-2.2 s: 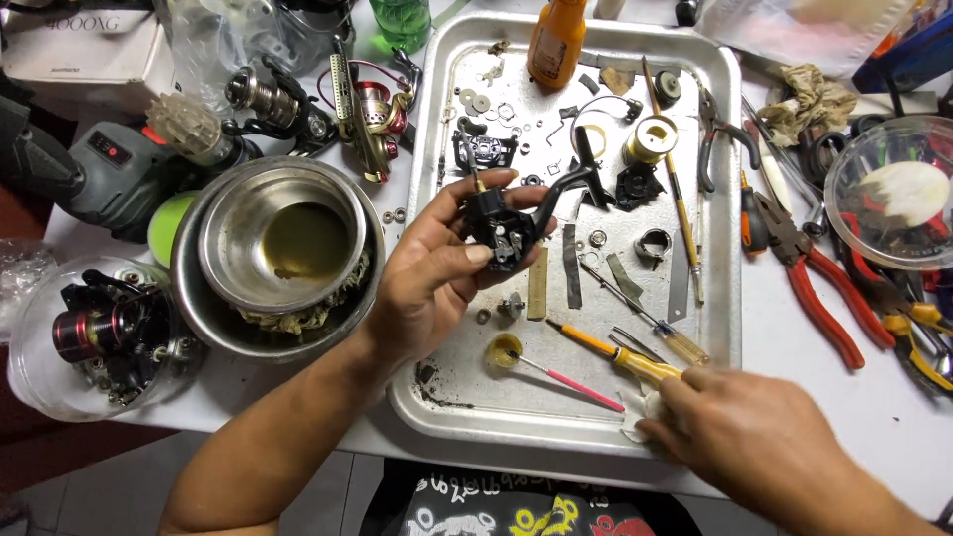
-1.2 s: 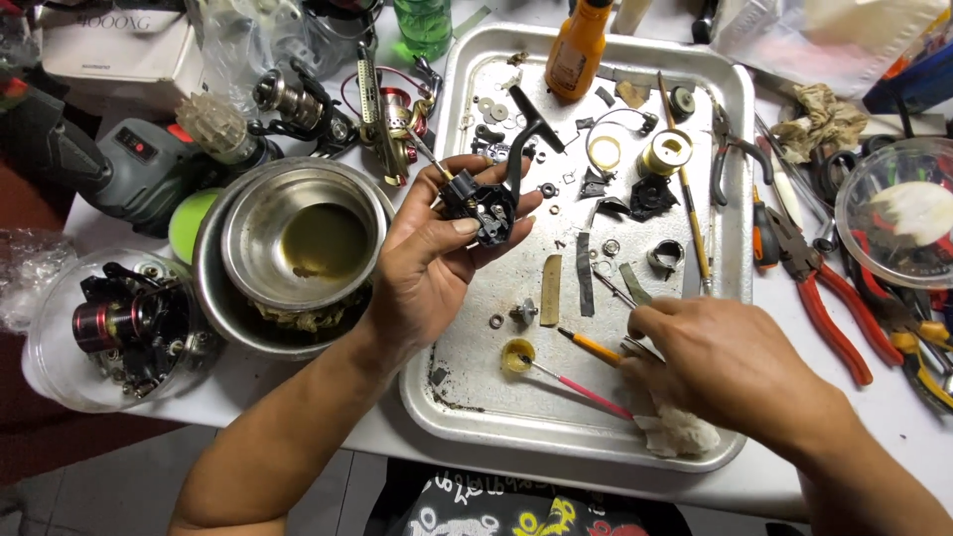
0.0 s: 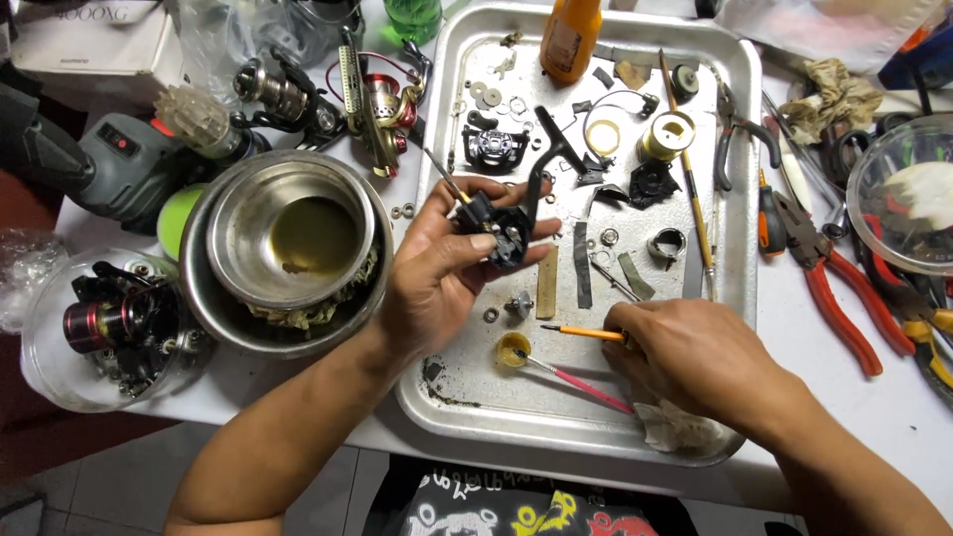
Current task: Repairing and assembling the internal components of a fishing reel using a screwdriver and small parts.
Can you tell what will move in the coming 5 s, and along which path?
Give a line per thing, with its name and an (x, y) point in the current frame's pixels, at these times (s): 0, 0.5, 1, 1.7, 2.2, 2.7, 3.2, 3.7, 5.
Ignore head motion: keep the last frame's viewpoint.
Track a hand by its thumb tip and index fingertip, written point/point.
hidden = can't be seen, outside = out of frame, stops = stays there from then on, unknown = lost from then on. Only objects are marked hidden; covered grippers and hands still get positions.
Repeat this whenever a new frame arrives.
black fishing reel body: (503, 234) (524, 270) (528, 293) (528, 283) (522, 279) (519, 275) (518, 274) (512, 255) (518, 258)
yellow-orange screwdriver: (614, 337) (664, 268) (598, 281) (617, 246) (606, 271) (621, 274) (621, 279) (626, 303) (624, 312)
left hand: (489, 246)/(499, 194) (532, 268)/(533, 243) (534, 261)/(542, 260) (535, 255)/(541, 249) (527, 246)/(530, 243) (529, 244)/(528, 239) (531, 245)/(530, 244) (517, 262)/(525, 204) (516, 290)/(555, 222)
right hand: (613, 348)/(631, 345) (617, 289)/(633, 275) (565, 268)/(566, 257) (607, 288)/(597, 228) (639, 317)/(608, 263) (644, 296)/(598, 254) (635, 305)/(628, 279) (639, 325)/(641, 311) (633, 335)/(642, 325)

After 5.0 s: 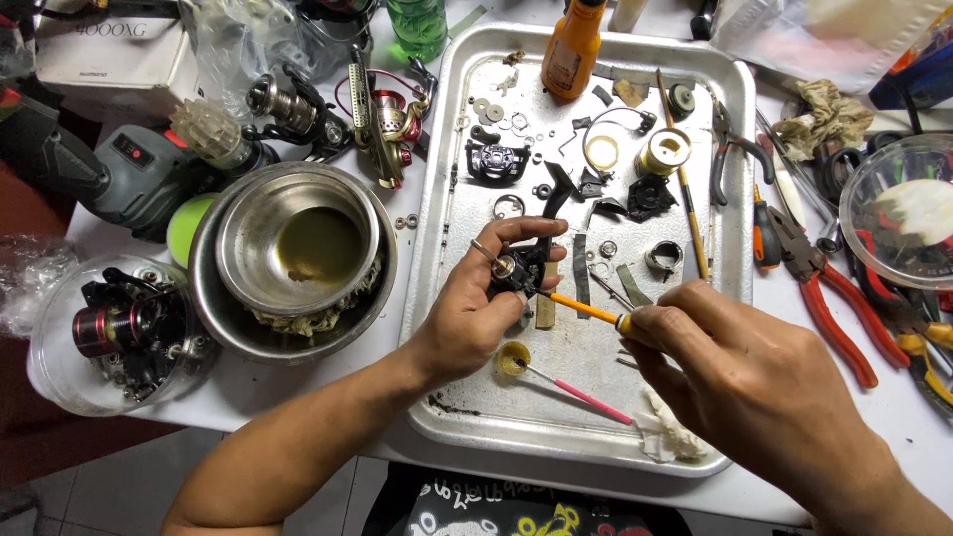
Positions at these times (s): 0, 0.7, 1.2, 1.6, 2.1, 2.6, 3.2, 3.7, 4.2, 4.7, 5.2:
black fishing reel body: (520, 268) (518, 264) (518, 262) (521, 261) (520, 257) stops
yellow-orange screwdriver: (622, 322) (620, 312) (620, 306) (616, 306) (611, 316) (618, 307) (613, 300) (611, 304) stops
left hand: (517, 300)/(556, 234) (515, 290)/(549, 227) (523, 290)/(544, 227) (533, 273)/(550, 228) (528, 277)/(549, 222) (528, 273)/(546, 220) stops
right hand: (631, 344)/(640, 334) (620, 326)/(656, 329) (605, 327)/(627, 293) (614, 316)/(646, 319) (599, 320)/(596, 318) (590, 342)/(612, 272) (616, 320)/(643, 314) (616, 305)/(650, 322) (587, 332)/(629, 299) (605, 339)/(634, 295) (617, 321)/(644, 325)

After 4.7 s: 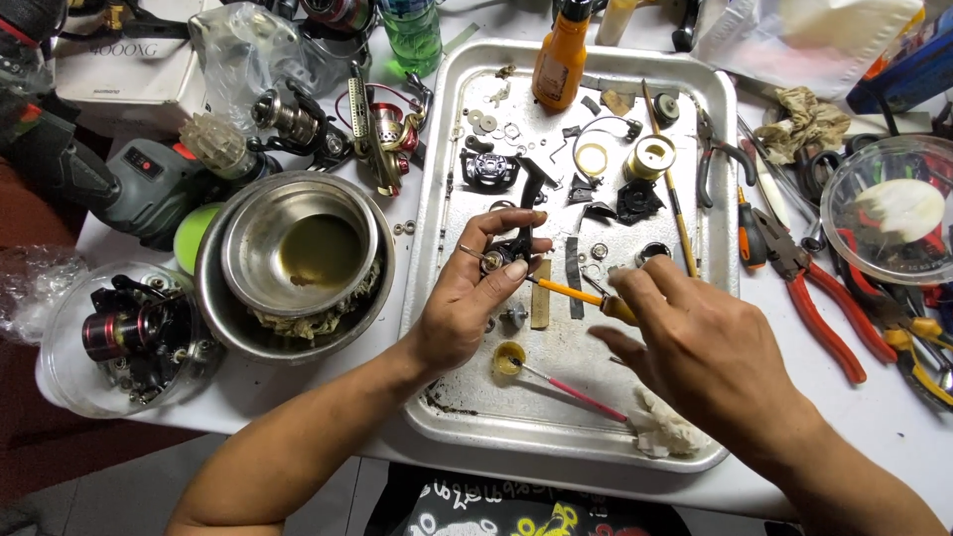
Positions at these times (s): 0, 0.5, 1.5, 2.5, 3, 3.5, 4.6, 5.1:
black fishing reel body: (509, 253) (507, 252) (510, 255) (512, 256) (512, 256) (515, 268) (550, 326) (554, 325)
yellow-orange screwdriver: (609, 304) (605, 303) (609, 309) (605, 305) (606, 308) (631, 313) (661, 238) (670, 238)
left hand: (517, 267)/(533, 219) (516, 267)/(530, 219) (518, 271)/(532, 220) (521, 273)/(531, 220) (520, 273)/(530, 219) (513, 263)/(518, 224) (533, 344)/(570, 245) (541, 339)/(571, 241)
right hand: (596, 335)/(622, 291) (606, 317)/(632, 319) (586, 328)/(626, 310) (604, 320)/(629, 323) (602, 325)/(635, 328) (625, 336)/(639, 314) (634, 275)/(650, 254) (637, 272)/(651, 253)

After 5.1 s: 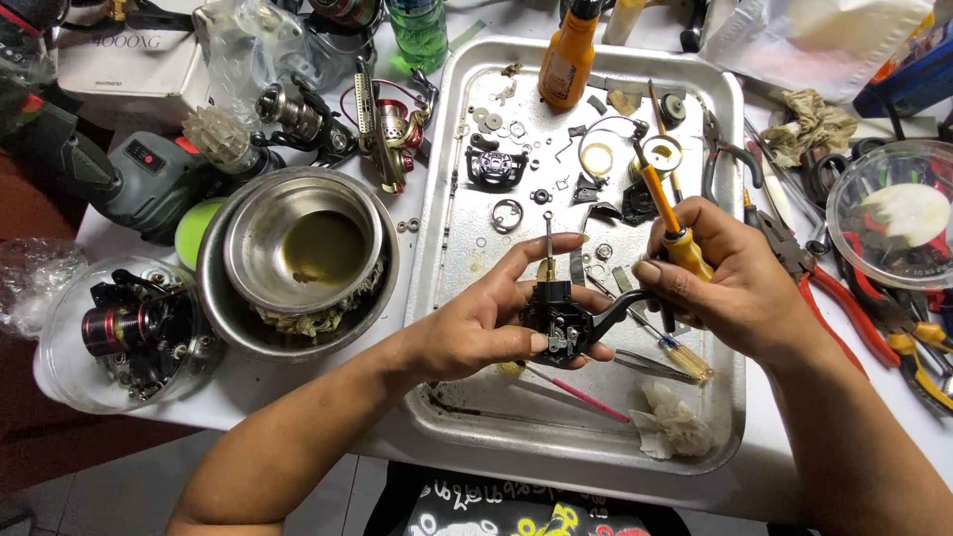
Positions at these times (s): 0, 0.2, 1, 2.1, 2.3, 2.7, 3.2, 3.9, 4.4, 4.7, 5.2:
black fishing reel body: (560, 325) (556, 318) (556, 323) (572, 305) (568, 298) (570, 306) (571, 298) (575, 317) (521, 247) (490, 244) (495, 259)
yellow-orange screwdriver: (677, 238) (675, 237) (672, 241) (646, 292) (619, 342) (611, 349) (606, 362) (601, 386) (669, 264) (618, 300) (605, 302)
left hand: (548, 339)/(578, 240) (557, 346)/(572, 237) (551, 357)/(574, 230) (541, 324)/(585, 248) (544, 324)/(586, 248) (549, 332)/(591, 262) (550, 324)/(589, 251) (553, 339)/(592, 276) (498, 273)/(530, 205) (459, 207)/(510, 197) (448, 204)/(521, 219)
right hand: (643, 272)/(658, 254) (638, 271)/(660, 255) (640, 273)/(657, 260) (629, 300)/(646, 270) (600, 338)/(598, 311) (596, 344)/(596, 315) (595, 338)/(590, 320) (624, 357)/(587, 341) (652, 299)/(662, 274) (615, 317)/(649, 318) (551, 333)/(550, 290)

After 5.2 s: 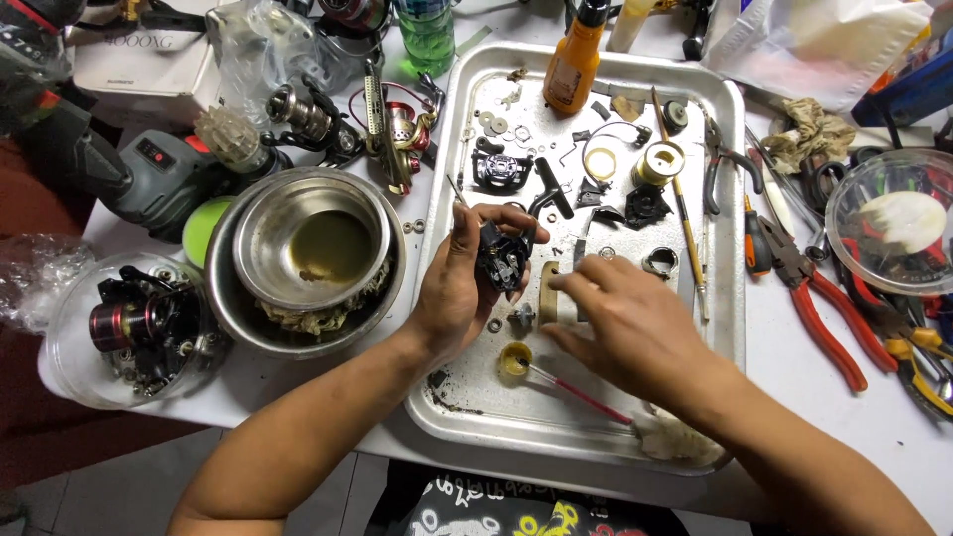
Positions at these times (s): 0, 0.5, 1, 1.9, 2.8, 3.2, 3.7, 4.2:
black fishing reel body: (502, 259) (495, 258) (532, 287) (534, 288) (544, 294) (540, 307) (530, 353) (546, 303)
yellow-orange screwdriver: (609, 303) (594, 305) (597, 301) hidden hidden hidden (571, 286) hidden
silver drive gear: (521, 319) (549, 303) (558, 286) (546, 289) (552, 292) (540, 320) (526, 352) (541, 302)
left hand: (457, 204)/(527, 220) (443, 211)/(519, 219) (489, 258)/(560, 238) (508, 251)/(568, 235) (524, 266)/(576, 236) (540, 264)/(549, 283) (560, 290)/(571, 323) (570, 326)/(561, 261)
right hand: (556, 334)/(554, 291) (556, 324)/(559, 291) (551, 306)/(565, 266) (548, 306)/(555, 266) (560, 307)/(569, 298) (588, 303)/(613, 272) (570, 338)/(562, 320) (597, 301)/(591, 310)

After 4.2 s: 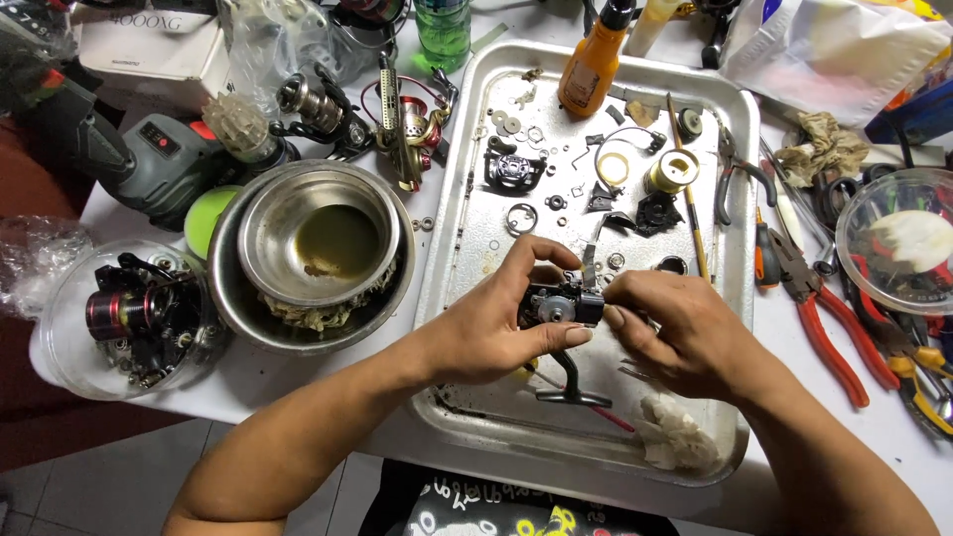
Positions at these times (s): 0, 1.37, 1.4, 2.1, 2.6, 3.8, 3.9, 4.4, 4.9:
black fishing reel body: (558, 310) (555, 292) (555, 292) (559, 304) (560, 316) (554, 308) (557, 310) (532, 270) (512, 249)
yellow-orange screwdriver: hidden hidden hidden hidden hidden hidden (638, 331) (628, 328) (723, 314)
silver drive gear: (555, 310) (553, 291) (553, 291) (556, 306) (555, 321) (553, 301) (551, 304) (530, 266) (513, 253)
left hand: (584, 335)/(576, 268) (572, 307)/(578, 269) (572, 307)/(578, 268) (571, 322)/(587, 285) (571, 339)/(587, 284) (572, 316)/(580, 294) (578, 325)/(590, 298) (552, 280)/(529, 236) (509, 257)/(520, 211)
right hand: (610, 310)/(602, 318) (604, 303)/(605, 339) (604, 304)/(606, 339) (605, 328)/(607, 335) (612, 322)/(622, 359) (601, 329)/(609, 321) (608, 321)/(613, 316) (634, 362)/(659, 339) (743, 349)/(750, 315)

